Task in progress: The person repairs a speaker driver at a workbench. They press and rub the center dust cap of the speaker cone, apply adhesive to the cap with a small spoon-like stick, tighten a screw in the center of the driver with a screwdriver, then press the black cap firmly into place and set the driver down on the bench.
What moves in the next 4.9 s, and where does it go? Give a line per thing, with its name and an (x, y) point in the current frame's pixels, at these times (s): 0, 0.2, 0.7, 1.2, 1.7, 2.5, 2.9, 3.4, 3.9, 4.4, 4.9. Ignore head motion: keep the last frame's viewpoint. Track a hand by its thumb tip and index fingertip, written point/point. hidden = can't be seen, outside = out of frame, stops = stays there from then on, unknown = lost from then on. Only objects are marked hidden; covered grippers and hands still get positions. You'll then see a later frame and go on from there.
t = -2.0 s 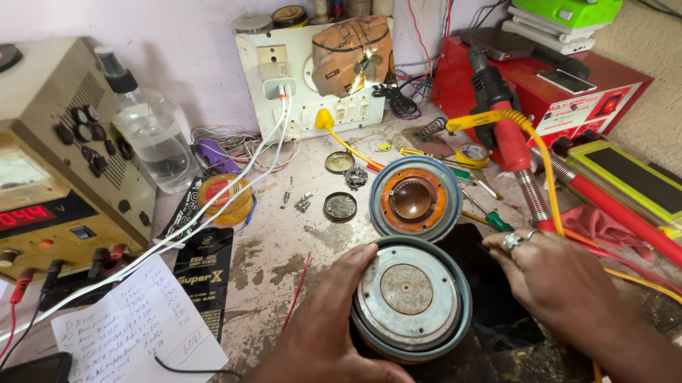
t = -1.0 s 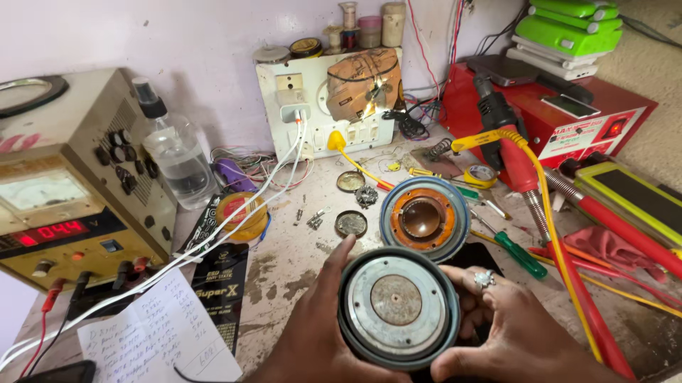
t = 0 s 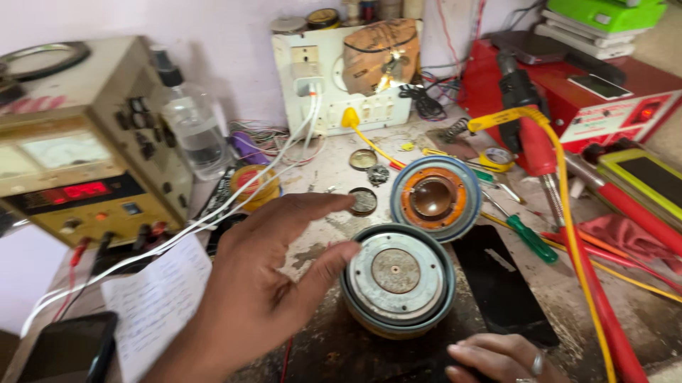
white and orange toothbrush: hidden hidden hidden hidden hidden (468, 247) (446, 278) (518, 284) (480, 302) (462, 253) (503, 298)
left hand: (339, 261)/(335, 214) (270, 343)/(263, 271) outside outside outside (402, 209)/(359, 154) (408, 315)/(371, 227) (412, 320)/(390, 230) (410, 330)/(390, 233) (408, 328)/(387, 231) (405, 326)/(385, 231)
right hand: (449, 362)/(457, 348) (443, 350)/(450, 339) (469, 325)/(475, 318) (466, 314)/(470, 308) (461, 340)/(468, 326) (499, 297)/(489, 252) (490, 308)/(457, 275) (536, 306)/(495, 278) (532, 334)/(492, 304) (497, 269)/(467, 248) (551, 327)/(519, 295)

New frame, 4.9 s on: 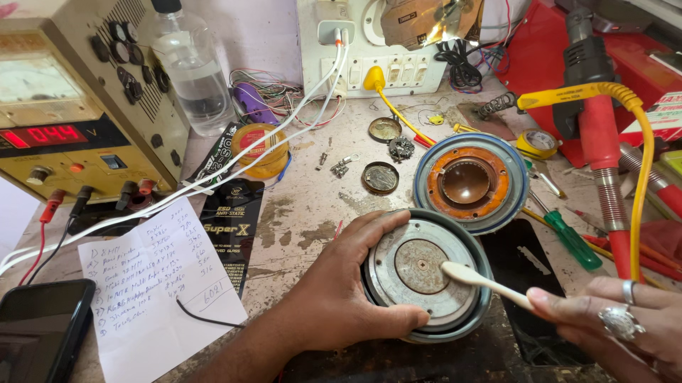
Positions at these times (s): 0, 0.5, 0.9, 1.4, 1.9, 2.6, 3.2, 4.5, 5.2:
white and orange toothbrush: (517, 297) (522, 284) (483, 292) (505, 295) (516, 260) (504, 278) (516, 266) (514, 287) (473, 274)
left hand: (417, 324)/(402, 215) (414, 323)/(404, 217) (411, 327)/(405, 216) (407, 328)/(406, 218) (410, 323)/(406, 217) (408, 323)/(403, 219) (403, 313)/(401, 220) (382, 256)/(396, 218) (389, 291)/(397, 216)
right hand: (565, 332)/(536, 296) (557, 324)/(529, 293) (522, 325)/(496, 294) (552, 313)/(515, 293) (559, 283)/(528, 252) (532, 282)/(496, 261) (565, 268)/(528, 257) (545, 298)/(507, 276) (527, 274)/(485, 252)

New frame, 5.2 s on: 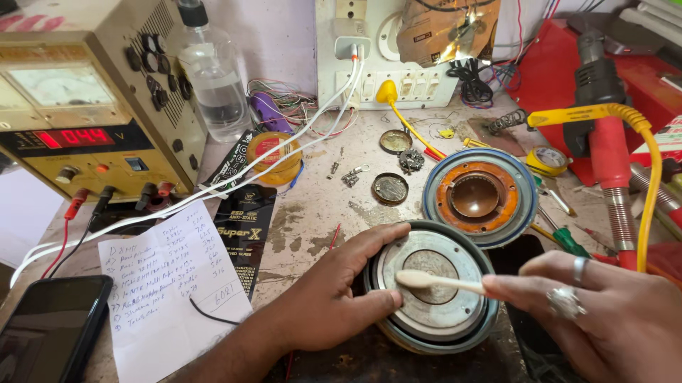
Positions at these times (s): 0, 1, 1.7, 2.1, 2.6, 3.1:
round metal speaker driver: (430, 286) (428, 285) (395, 277) (374, 265) (364, 257) (359, 247)
white and orange toothbrush: (480, 287) (549, 227) (557, 285) (558, 312) stops
white tool drawer: hidden hidden hidden hidden outside (574, 380)
left hand: (395, 301)/(406, 227) (383, 267)/(403, 231) (409, 352)/(382, 197) (390, 337)/(371, 204) (373, 329)/(355, 192) (362, 318)/(350, 187)
right hand: (534, 290)/(492, 267) (597, 245)/(576, 226) (549, 334)/(541, 290) outside (641, 382)/(658, 371) (620, 370)/(651, 355)

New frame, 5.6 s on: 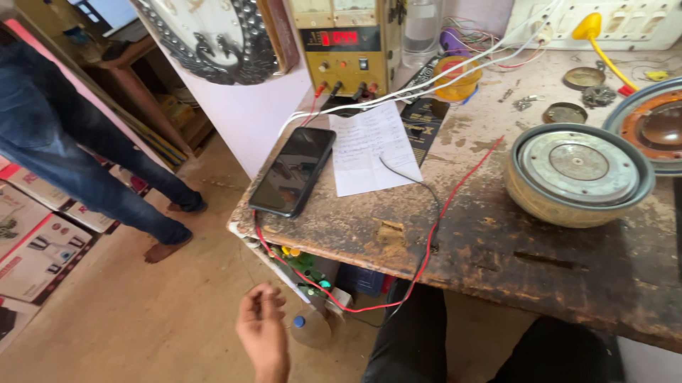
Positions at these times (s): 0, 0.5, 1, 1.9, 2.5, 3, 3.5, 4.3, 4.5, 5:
round metal speaker driver: (578, 173) (578, 173) (578, 173) (547, 183) (554, 192) (570, 182) (576, 186) (577, 198) stops
green-handled screwdriver: outside outside outside outside outside outside outside (663, 99) (660, 97) outside
left hand: (266, 286)/(269, 282) (252, 260)/(235, 246) (354, 220)/(342, 200) (539, 246)/(555, 128) (542, 152)/(553, 128) (561, 148)/(581, 126) (563, 154)/(583, 142) (554, 183)/(599, 166) (557, 184)/(599, 168) (598, 217)/(620, 167)

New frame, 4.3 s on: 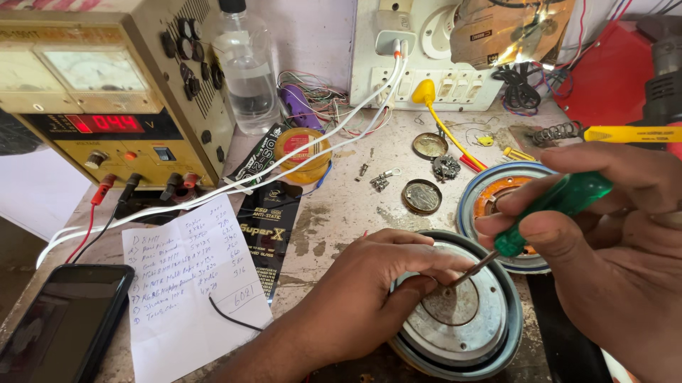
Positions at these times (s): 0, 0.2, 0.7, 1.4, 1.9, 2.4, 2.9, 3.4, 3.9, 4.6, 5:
green-handled screwdriver: (522, 236) (521, 241) (554, 248) outside (450, 211) (451, 206) (453, 209) (444, 239) (449, 238) (469, 237) (606, 199)
left hand: (429, 286)/(467, 268) (431, 284)/(468, 271) (478, 330)/(485, 265) (402, 227)/(411, 227) (364, 199)/(348, 189) (366, 199)/(350, 193) (373, 207)/(356, 198) (405, 242)/(388, 227) (409, 240)/(393, 206) (401, 252)/(398, 241) (457, 309)/(454, 231)
right hand: (531, 219)/(561, 158) (531, 227)/(563, 160) (574, 221)/(600, 161) (679, 97)/outside (484, 205)/(462, 194) (476, 211)/(466, 194) (476, 218)/(470, 197) (474, 218)/(440, 225) (466, 248)/(447, 229) (489, 230)/(469, 221) outside/(638, 162)

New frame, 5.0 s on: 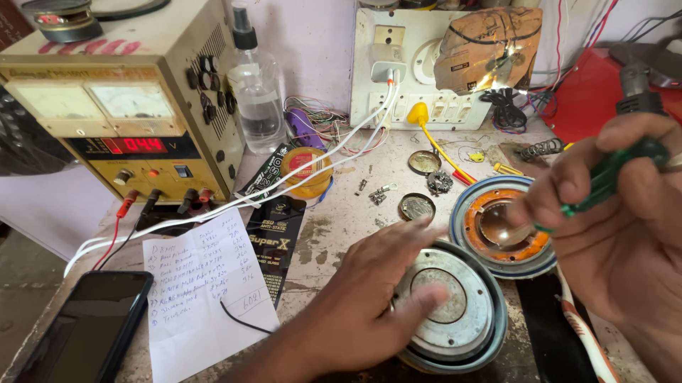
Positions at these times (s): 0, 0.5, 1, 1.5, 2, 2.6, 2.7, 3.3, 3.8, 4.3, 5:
green-handled screwdriver: (570, 204) (518, 231) (508, 230) (500, 246) (499, 244) (496, 247) (496, 247) (476, 248) (497, 243) (455, 282) (443, 285)
left hand: (449, 311)/(445, 238) outside/(443, 259) outside/(448, 262) outside/(451, 271) outside/(450, 276) outside/(449, 289) outside/(448, 287) (457, 357)/(450, 268) (463, 370)/(450, 266) (460, 380)/(447, 264) (439, 379)/(446, 257)
right hand: (641, 171)/(601, 172) (581, 149)/(532, 203) (574, 149)/(523, 203) (604, 133)/(549, 200) (580, 154)/(528, 215) (578, 165)/(522, 217) (574, 168)/(520, 220) (520, 182)/(478, 214) (568, 172)/(515, 213) (575, 165)/(532, 230) (552, 187)/(533, 262)

